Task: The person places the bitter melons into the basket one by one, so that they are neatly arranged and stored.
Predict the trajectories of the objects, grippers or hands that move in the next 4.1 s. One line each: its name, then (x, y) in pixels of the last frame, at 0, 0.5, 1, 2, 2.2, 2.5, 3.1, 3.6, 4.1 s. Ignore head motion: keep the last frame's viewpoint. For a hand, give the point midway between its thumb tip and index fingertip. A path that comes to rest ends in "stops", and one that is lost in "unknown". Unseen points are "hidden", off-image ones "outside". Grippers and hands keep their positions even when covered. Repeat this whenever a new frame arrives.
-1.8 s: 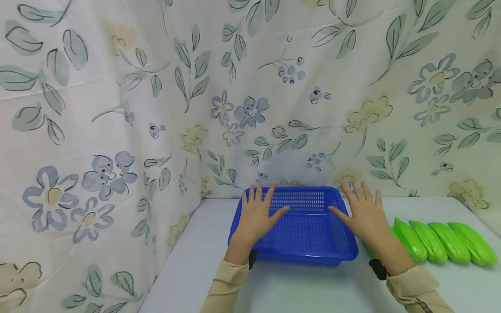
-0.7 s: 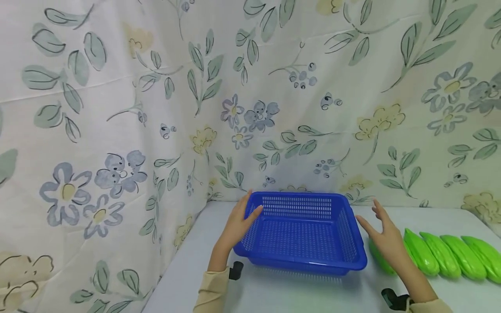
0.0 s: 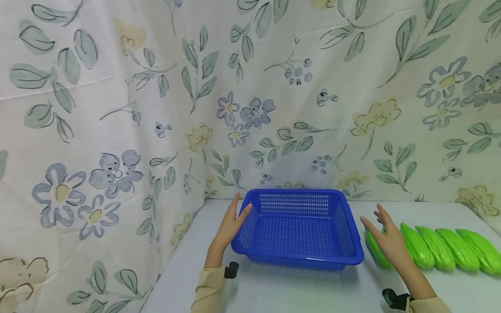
green bitter melon: (377, 250) (377, 250) (377, 250) (377, 250) (377, 250) (377, 250) (368, 243) (370, 232) (369, 221)
left hand: (243, 200) (241, 204) (242, 209) stops
right hand: (374, 213) (377, 218) (377, 222) (373, 230) (371, 233) (371, 235) (372, 232) (376, 223) (375, 212)

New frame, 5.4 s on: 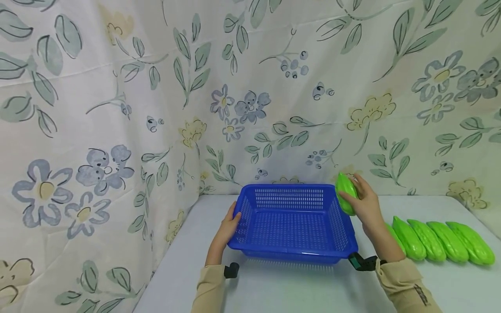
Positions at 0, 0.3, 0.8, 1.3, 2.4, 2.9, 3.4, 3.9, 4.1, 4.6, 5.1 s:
green bitter melon: (346, 193) (337, 191) (322, 187) (306, 185) (275, 190) (265, 194) (261, 201) (258, 207) (258, 209) (256, 214) (254, 219)
right hand: (350, 181) (341, 179) (325, 175) (308, 174) (275, 178) (265, 183) (260, 190) (257, 195) (256, 198) (254, 203) (254, 208)

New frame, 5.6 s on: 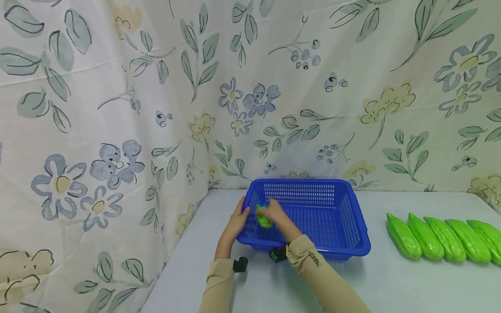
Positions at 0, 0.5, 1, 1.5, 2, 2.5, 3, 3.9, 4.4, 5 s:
green bitter melon: (263, 217) (262, 219) (262, 219) (261, 225) stops
right hand: (264, 206) (262, 208) (261, 209) (260, 208) (261, 211) (262, 210) (264, 206) (266, 202) (275, 198) (289, 194)

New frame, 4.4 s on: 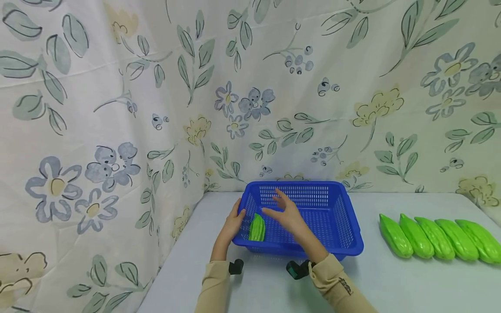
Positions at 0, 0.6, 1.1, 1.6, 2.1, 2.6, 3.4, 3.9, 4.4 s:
right hand: (270, 200) (284, 196) (295, 195) (304, 193) unknown

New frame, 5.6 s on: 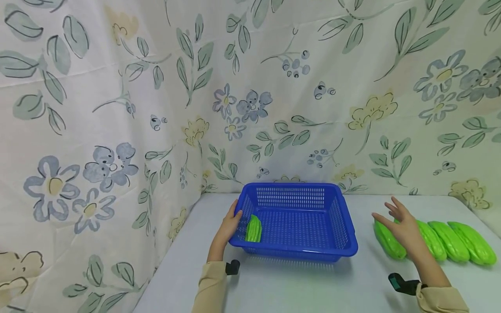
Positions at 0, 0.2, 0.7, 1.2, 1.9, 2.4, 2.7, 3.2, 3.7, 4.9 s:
green bitter melon: (389, 240) (389, 240) (389, 240) (389, 240) (389, 240) (384, 237) (384, 237) (385, 238) (385, 234) (375, 212)

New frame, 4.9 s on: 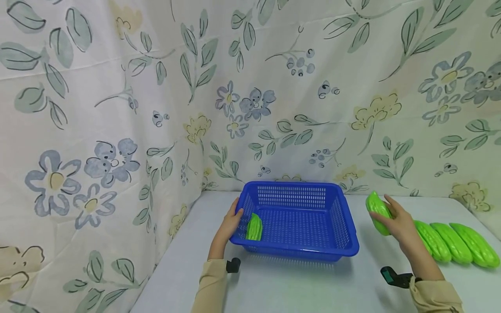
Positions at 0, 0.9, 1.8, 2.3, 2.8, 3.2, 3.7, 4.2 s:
green bitter melon: (379, 213) (362, 197) (337, 187) (323, 186) (313, 188) (306, 188) (293, 190) (284, 193)
right hand: (382, 203) (364, 188) (338, 177) (324, 176) (313, 178) (306, 178) (293, 181) (283, 184)

